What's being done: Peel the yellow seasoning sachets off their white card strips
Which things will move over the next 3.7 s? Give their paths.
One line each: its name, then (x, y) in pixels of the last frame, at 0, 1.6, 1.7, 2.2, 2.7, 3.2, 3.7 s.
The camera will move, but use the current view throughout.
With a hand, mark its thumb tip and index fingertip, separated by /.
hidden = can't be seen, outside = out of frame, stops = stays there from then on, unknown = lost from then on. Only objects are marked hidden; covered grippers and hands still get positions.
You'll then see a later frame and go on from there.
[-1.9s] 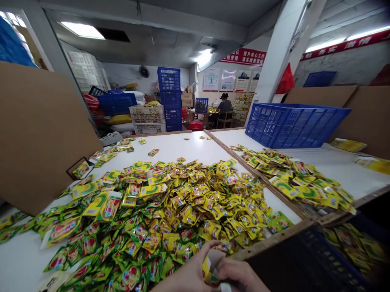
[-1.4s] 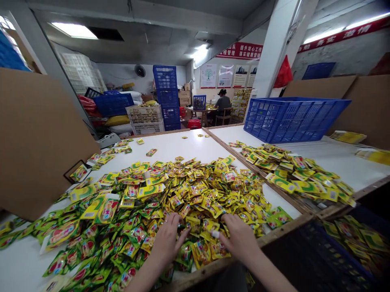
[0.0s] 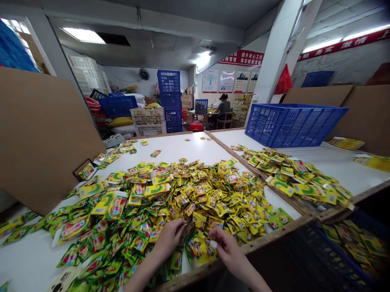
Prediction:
small yellow carton: hidden (221, 195) (216, 209) (197, 228) (202, 244) (202, 259) (216, 280)
bunch of seasoning sachets: (207, 236) (265, 214) (255, 205) (228, 210) (222, 218) (212, 247) hidden
left hand: (187, 224)/(189, 230) (218, 199)/(223, 198) (213, 219)/(223, 218) (207, 231)/(201, 215) (215, 252)/(216, 248) (223, 286)/(224, 256) outside/(222, 247)
right hand: (215, 243)/(209, 240) (264, 214)/(260, 211) (254, 205)/(252, 200) (229, 211)/(228, 207) (220, 219)/(222, 212) (231, 257)/(205, 250) (229, 279)/outside

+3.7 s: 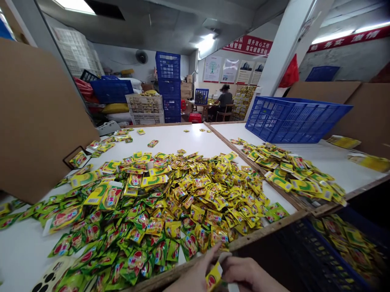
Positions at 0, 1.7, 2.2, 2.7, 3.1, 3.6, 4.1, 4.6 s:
small yellow carton: hidden (247, 153) (236, 152) (233, 164) (213, 187) (169, 202) hidden hidden
bunch of seasoning sachets: hidden (246, 205) (237, 200) (227, 195) (217, 190) hidden hidden hidden
left hand: outside/(221, 241) (242, 187)/(235, 183) (241, 152)/(238, 150) (238, 172)/(234, 171) (222, 209)/(222, 199) (185, 229)/(192, 214) (177, 199)/(181, 194) (170, 222)/(176, 221)
right hand: (231, 277)/(222, 291) (251, 208)/(247, 202) unknown

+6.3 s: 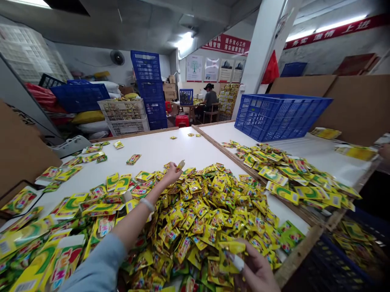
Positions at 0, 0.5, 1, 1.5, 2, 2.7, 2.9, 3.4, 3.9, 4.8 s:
small yellow carton: (180, 166) (181, 269) outside outside outside (261, 187) hidden hidden hidden hidden
bunch of seasoning sachets: (232, 255) (185, 247) (199, 277) hidden hidden hidden hidden hidden hidden hidden
bunch of seasoning sachets: hidden hidden hidden hidden hidden hidden hidden (191, 223) (196, 215) (173, 253)
left hand: (185, 172)/(184, 170) outside/(197, 275) outside outside outside (183, 254)/(183, 231) (168, 204)/(169, 200) (171, 199)/(171, 199) (193, 214)/(195, 216) unknown
right hand: (229, 259)/(228, 246) (194, 250)/(183, 252) (217, 279)/outside outside outside (271, 198)/(269, 191) (205, 208)/(200, 196) (193, 225)/(190, 225) (199, 215)/(202, 209) (197, 275)/(184, 264)

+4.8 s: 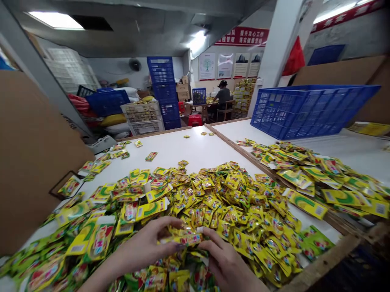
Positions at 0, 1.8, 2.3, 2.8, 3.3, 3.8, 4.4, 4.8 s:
small yellow carton: hidden hidden outside (289, 161) hidden hidden hidden hidden
bunch of seasoning sachets: (188, 238) outside hidden hidden hidden hidden hidden hidden
bunch of seasoning sachets: hidden hidden hidden hidden (178, 285) (183, 274) (175, 258) (191, 250)
right hand: (211, 259)/(198, 248) outside outside (248, 203)/(245, 196) outside (188, 283)/(186, 282) (176, 255)/(179, 248) (191, 250)/(196, 238)

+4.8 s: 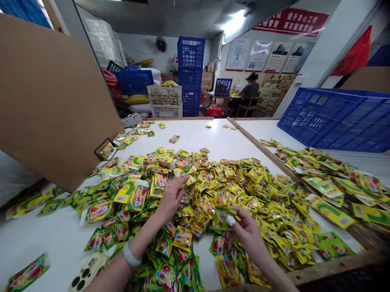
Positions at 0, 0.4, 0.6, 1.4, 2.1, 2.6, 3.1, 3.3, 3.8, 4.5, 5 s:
small yellow carton: (184, 181) (191, 251) (191, 255) (203, 262) (262, 216) (301, 186) stops
small yellow carton: (139, 196) (139, 196) (139, 196) (139, 196) (139, 196) (139, 196) (139, 196) (139, 196) (139, 196) (140, 191) (149, 210)
bunch of seasoning sachets: (224, 219) (200, 215) (194, 226) hidden hidden hidden hidden hidden hidden hidden hidden
bunch of seasoning sachets: hidden hidden hidden hidden hidden (220, 221) (213, 223) (201, 225) (211, 227) (201, 225) (213, 211)
left hand: (184, 189)/(188, 180) (202, 248)/(208, 251) (207, 265)/(202, 256) outside/(220, 262) (182, 203)/(186, 202) (188, 263)/(196, 253) (187, 221)/(189, 218) (194, 225)/(199, 226) (185, 224)/(188, 216) (152, 192)/(143, 185) (156, 209)/(157, 205)
right hand: (227, 218)/(227, 211) (204, 213)/(202, 206) (203, 223)/(196, 217) (213, 263)/(208, 271) (211, 219)/(211, 215) (228, 220)/(229, 224) (218, 222)/(224, 228) (209, 225)/(214, 231) (215, 227)/(214, 208) (208, 234)/(197, 227) (211, 217)/(208, 209)

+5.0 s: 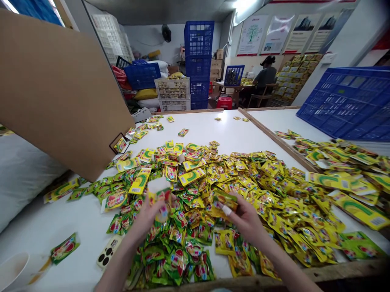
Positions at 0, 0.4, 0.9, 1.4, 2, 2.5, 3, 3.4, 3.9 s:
small yellow carton: (160, 200) (194, 231) (198, 237) (201, 238) (208, 255) (211, 268) (213, 251) (279, 209) hidden
bunch of seasoning sachets: (224, 204) (204, 222) (212, 231) (208, 226) (212, 243) hidden hidden hidden hidden
left hand: (167, 200)/(167, 196) (215, 249)/(209, 242) (224, 265)/(221, 235) (225, 264)/(215, 250) (225, 275)/(220, 254) (221, 290)/(225, 251) (213, 268)/(207, 220) (208, 249)/(206, 219) (201, 233)/(207, 229)
right hand: (222, 209)/(218, 202) (218, 226)/(200, 221) (215, 233)/(209, 230) (223, 231)/(207, 226) (227, 248)/(218, 257) (226, 262)/(214, 274) (219, 270)/(210, 263) (302, 218)/(294, 215) (234, 242)/(227, 235)

